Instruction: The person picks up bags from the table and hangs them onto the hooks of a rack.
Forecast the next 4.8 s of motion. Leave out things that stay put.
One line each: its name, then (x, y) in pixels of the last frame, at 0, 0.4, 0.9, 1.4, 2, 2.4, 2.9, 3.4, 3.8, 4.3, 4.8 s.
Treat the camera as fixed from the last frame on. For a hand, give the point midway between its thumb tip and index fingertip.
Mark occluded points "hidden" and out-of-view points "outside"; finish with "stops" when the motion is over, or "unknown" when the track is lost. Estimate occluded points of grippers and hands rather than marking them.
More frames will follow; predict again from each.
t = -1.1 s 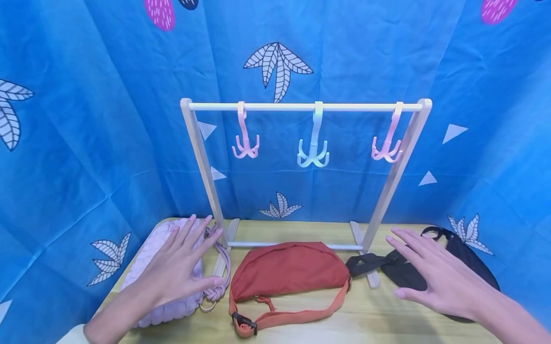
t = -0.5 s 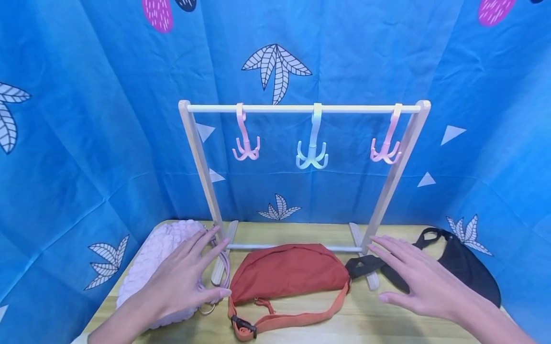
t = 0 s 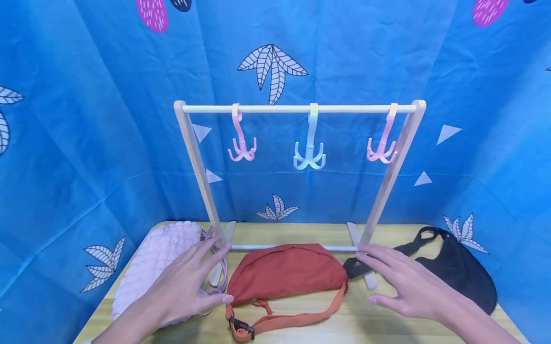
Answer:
left hand: (228, 269) (236, 274) (245, 280) (250, 287) (261, 302) (268, 309) (275, 322) (280, 328) stops
right hand: (358, 278) (352, 283) (341, 288) (335, 293) (327, 303) (323, 308) (321, 315) (321, 320) stops

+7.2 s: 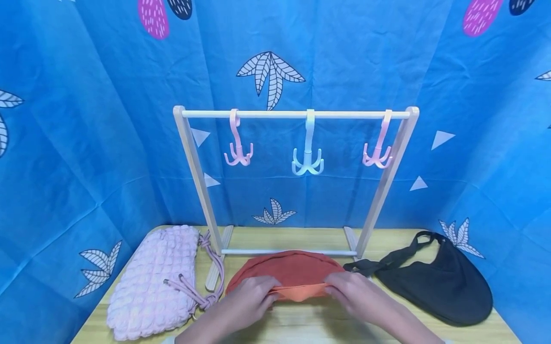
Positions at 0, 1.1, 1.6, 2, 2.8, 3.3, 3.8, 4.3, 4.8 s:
rust-orange waist bag: (288, 273) (292, 276) (295, 277) (296, 277) (297, 264) (297, 254) (299, 245) (301, 237) (301, 229)
left hand: (278, 295) (278, 270) (281, 259) (281, 247) (279, 230) (278, 217) (279, 204) (279, 191) (280, 181)
right hand: (320, 292) (315, 263) (317, 253) (314, 242) (319, 227) (322, 215) (327, 204) (330, 191) (332, 180)

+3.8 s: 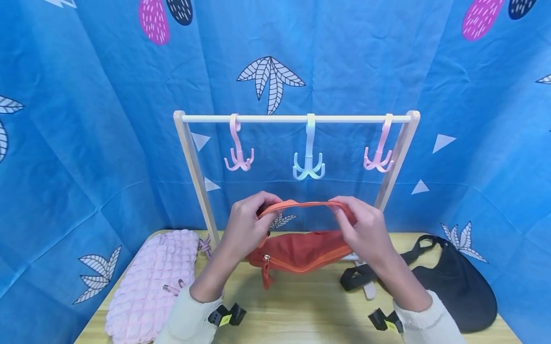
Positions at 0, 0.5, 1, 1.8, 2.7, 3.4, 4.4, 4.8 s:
rust-orange waist bag: (300, 249) (302, 242) (302, 233) (303, 222) (303, 219) (303, 226) (303, 244) (303, 241)
left hand: (280, 208) (280, 195) (280, 185) (282, 172) (280, 161) (278, 165) (284, 184) (286, 185)
right hand: (328, 208) (331, 195) (333, 184) (337, 167) (332, 158) (328, 165) (329, 185) (328, 183)

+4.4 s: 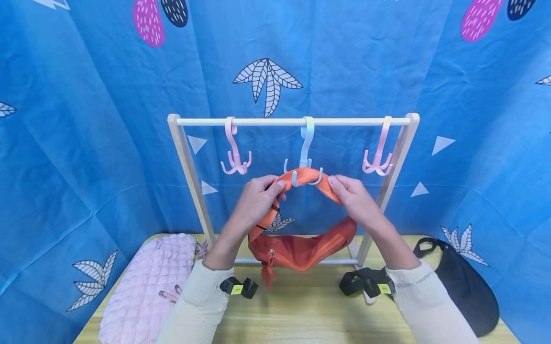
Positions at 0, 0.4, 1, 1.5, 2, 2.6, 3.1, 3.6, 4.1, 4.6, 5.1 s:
left hand: (282, 187) (284, 189) (275, 192) (268, 195) (268, 199) (267, 199) (264, 202) (260, 205) (257, 211) (254, 214) (253, 220)
right hand: (327, 188) (326, 186) (327, 193) (326, 201) (326, 206) (330, 211) (331, 215) (334, 215) (337, 220) (338, 225) (336, 231)

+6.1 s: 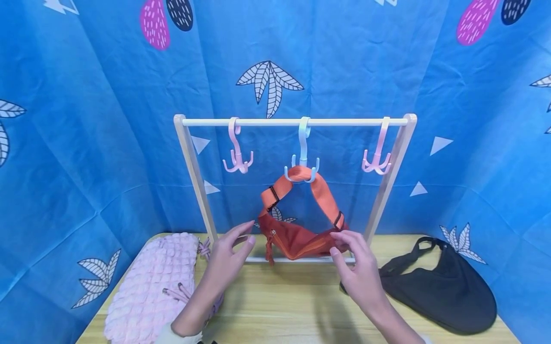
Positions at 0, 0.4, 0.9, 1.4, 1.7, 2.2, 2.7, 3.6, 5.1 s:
left hand: (250, 230) (248, 237) (245, 244) (239, 251) (234, 257) (228, 266) (221, 275) (216, 291) (215, 308)
right hand: (328, 243) (313, 251) (295, 258) (282, 266) (277, 269) (267, 273) (259, 278) (247, 282) (231, 285)

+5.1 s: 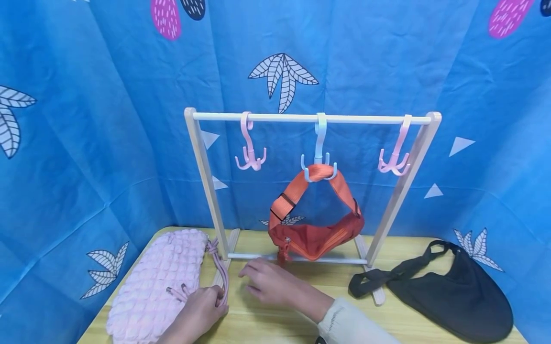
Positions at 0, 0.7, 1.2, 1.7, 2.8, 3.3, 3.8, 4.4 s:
lilac quilted handbag: (158, 286) (158, 286) (158, 286) (149, 295) (150, 298) (154, 297) (176, 294) (191, 296)
left hand: (221, 306) (218, 317) (214, 320) (208, 321) (195, 314) (185, 309) (178, 305) (185, 285)
right hand: (238, 283) (228, 289) (216, 294) (212, 301) (208, 291) (206, 280) (212, 273) (223, 265)

